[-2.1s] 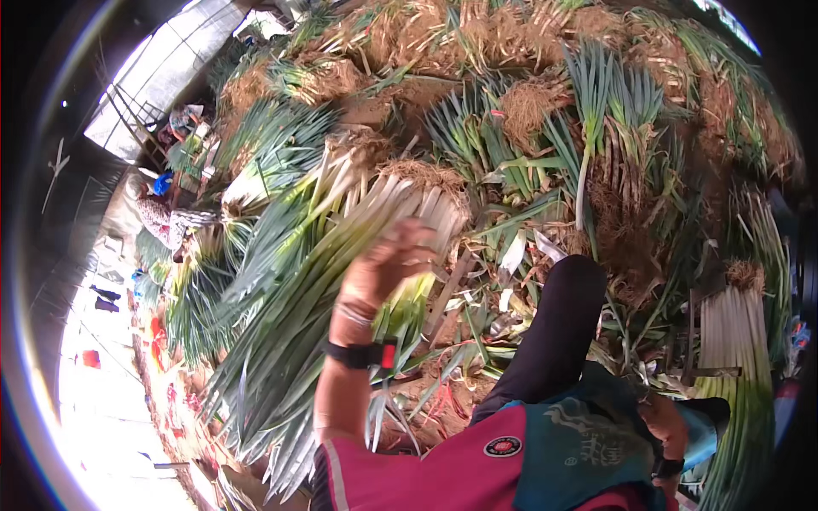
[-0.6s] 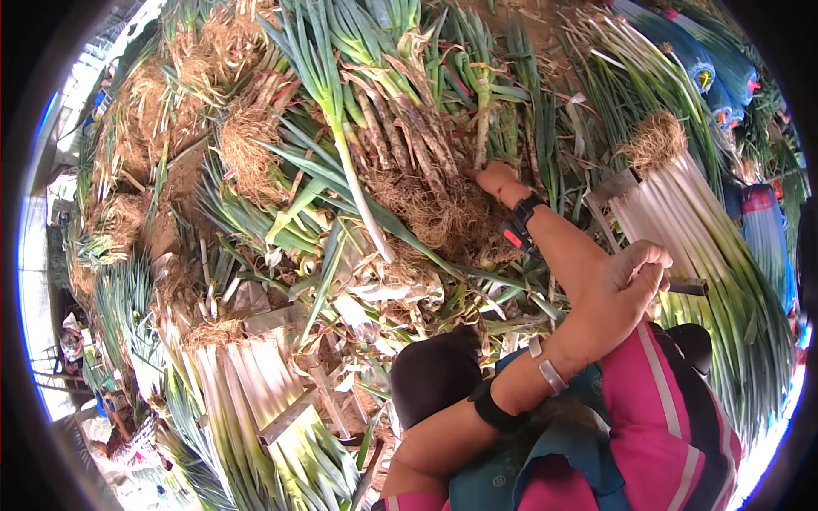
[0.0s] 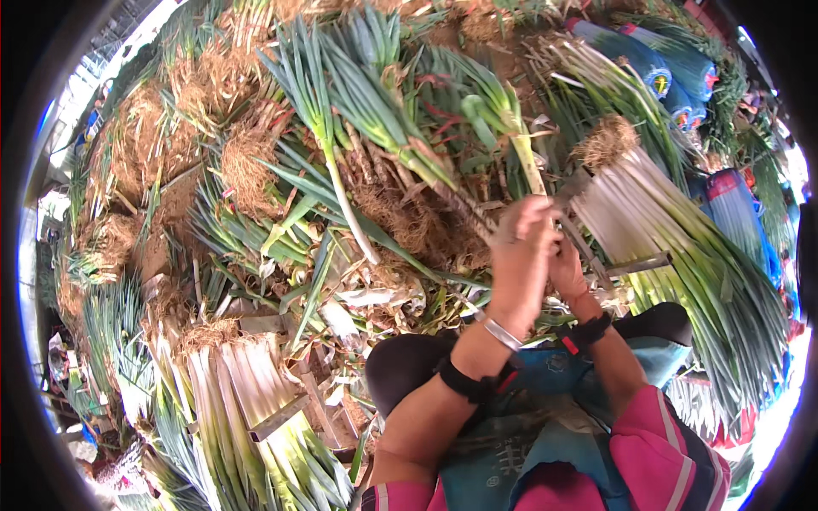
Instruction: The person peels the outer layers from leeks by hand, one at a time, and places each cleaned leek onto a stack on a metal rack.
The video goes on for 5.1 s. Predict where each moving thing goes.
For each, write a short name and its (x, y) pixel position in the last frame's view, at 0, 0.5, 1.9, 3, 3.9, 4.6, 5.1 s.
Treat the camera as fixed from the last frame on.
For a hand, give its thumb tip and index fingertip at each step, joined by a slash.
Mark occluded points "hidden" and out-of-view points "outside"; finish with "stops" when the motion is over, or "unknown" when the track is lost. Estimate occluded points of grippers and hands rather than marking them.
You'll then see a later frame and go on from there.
large leek with roots: (518, 138) (456, 227) (473, 234) (476, 174) (503, 184) (466, 127) (413, 213)
unpeeled leek with muddy stalk: (428, 166) (430, 229) hidden (507, 254) (521, 255) (594, 319) (591, 325)
strip of leek skin: hidden hidden hidden (590, 402) (533, 350) (555, 303) (495, 299)
left hand: (548, 214)/(549, 200) (447, 205)/(447, 200) (440, 204)/(437, 209) (561, 449)/(572, 425) (511, 234)/(521, 243) (477, 228)/(450, 179) (385, 165)/(416, 172)
right hand: (540, 250)/(541, 233) (548, 332)/(551, 302) (554, 347)/(562, 323) (542, 290)/(531, 275) (575, 345)/(573, 359) (549, 325)/(561, 288) (508, 272)/(474, 273)

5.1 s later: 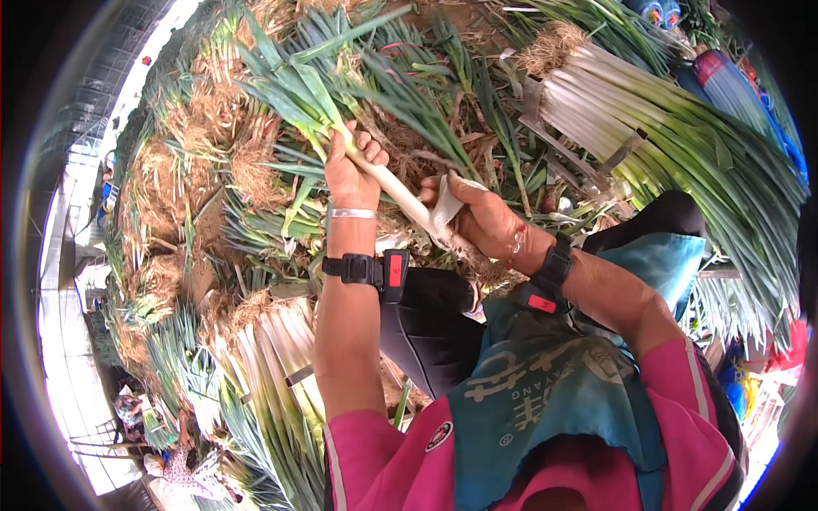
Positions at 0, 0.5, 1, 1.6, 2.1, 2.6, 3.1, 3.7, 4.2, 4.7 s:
large leek with roots: (355, 153) (350, 178) (330, 182) (348, 144) (375, 130) (369, 128) (357, 131) (399, 99) hidden hidden
strip of leek skin: (447, 204) (518, 231) (596, 288) hidden hidden hidden hidden hidden hidden hidden
right hand: (449, 176)/(423, 187) (514, 232)/(518, 256) (621, 228)/(603, 240) (457, 162)/(445, 142) (374, 119)/(373, 99) (395, 111)/(395, 126) (529, 289)/(529, 275) (439, 86)/(419, 74) unknown

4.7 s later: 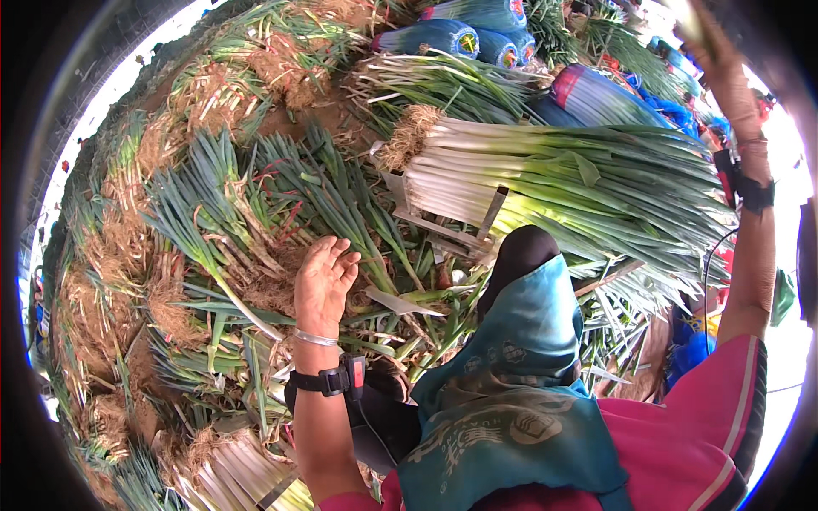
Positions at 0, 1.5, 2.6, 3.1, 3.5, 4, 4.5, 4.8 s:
large leek with roots: hidden (531, 155) (531, 172) (540, 177) (531, 184) stops
left hand: (324, 247)/(332, 243) (365, 220)/(372, 214) (429, 184)/(427, 167) (481, 168)/(480, 149) (479, 168)/(477, 151) (475, 166)/(480, 149) (462, 165)/(455, 144) (462, 165)/(455, 144)

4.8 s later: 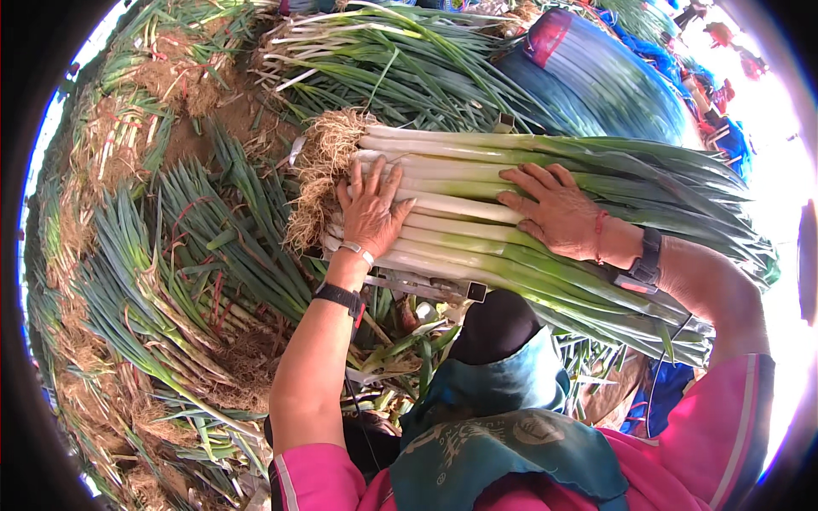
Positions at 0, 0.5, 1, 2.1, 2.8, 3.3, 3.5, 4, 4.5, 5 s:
unpeeled leek with muddy stalk: (284, 284) (284, 284) (284, 284) (280, 337) (197, 346) (197, 346) (197, 346) hidden hidden hidden
slender leek with roots: hidden hidden hidden (187, 377) (185, 363) (200, 411) (222, 431) (262, 494) (278, 455) (277, 462)
left hand: (411, 199)/(397, 164) (437, 283)/(430, 244) (456, 448)/(448, 435) (458, 478)/(459, 471) (295, 480)/(292, 478) (232, 451)/(222, 433) (252, 422)/(231, 409) (246, 412)/(236, 391) (261, 387)/(259, 384) (286, 405)/(272, 393)
right hand: (525, 222)/(507, 196) (537, 209)/(511, 183) (499, 207)/(466, 179) (279, 346)/(278, 345) (245, 375)/(251, 348) (312, 395)/(317, 395) (351, 422)/(360, 413) (430, 455)/(428, 440) (415, 447)/(408, 420) (399, 454)/(401, 428)

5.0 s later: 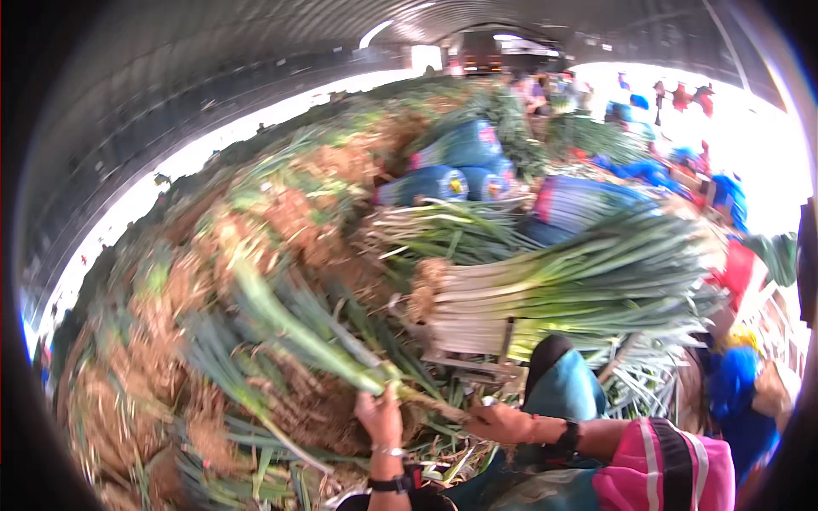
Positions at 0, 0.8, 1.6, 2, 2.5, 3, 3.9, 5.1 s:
slender leek with roots: (383, 383) (406, 340) (360, 398) (352, 425) (345, 444) (323, 424) (318, 438) (337, 409)
leek outer leaf and sheath: hidden (368, 371) (426, 430) (459, 460) (491, 479) hidden hidden hidden
left hand: (389, 385)/(381, 378) (325, 389)/(337, 384) (313, 372)/(324, 376) (296, 394)/(310, 399) (288, 411)/(300, 416) (283, 402)/(289, 403) (230, 419)/(267, 419) (301, 377)/(312, 372)
right hand: (466, 429)/(468, 420) (454, 390)/(455, 382) (436, 433)/(411, 416) (467, 453)/(452, 453) (494, 466)/(490, 469) (495, 406)/(486, 391) (512, 444)/(508, 439) (434, 427)/(435, 429)

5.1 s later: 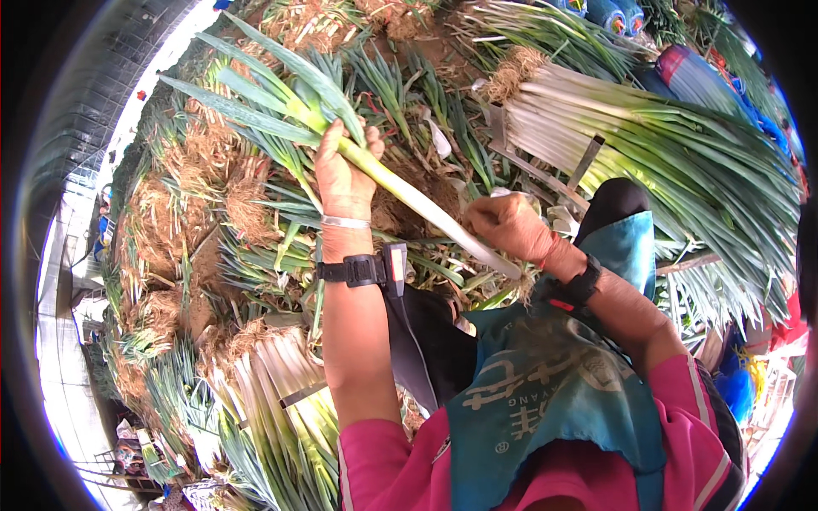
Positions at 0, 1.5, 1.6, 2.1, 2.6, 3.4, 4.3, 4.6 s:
slender leek with roots: (364, 161) (407, 163) (376, 165) (297, 207) (332, 181) (374, 169) (348, 175) (332, 212)
green leek leaf: (307, 74) (532, 110) (498, 89) hidden hidden hidden hidden hidden
strip of leek skin: hidden hidden hidden hidden hidden (435, 217) (491, 206) (534, 203)
left hand: (334, 121)/(350, 117) (363, 122)/(387, 127) (316, 125)/(350, 123) (215, 189)/(248, 174) (248, 148)/(289, 139) (283, 123)/(319, 128) (279, 125)/(292, 140) (249, 174)/(255, 179)
right hand: (471, 216)/(471, 219) (524, 186)/(514, 175) (551, 153)/(527, 159) (554, 299)/(555, 291) (447, 255)/(440, 236) (487, 237)/(478, 242) (500, 219)/(489, 226) (558, 253)/(546, 270)

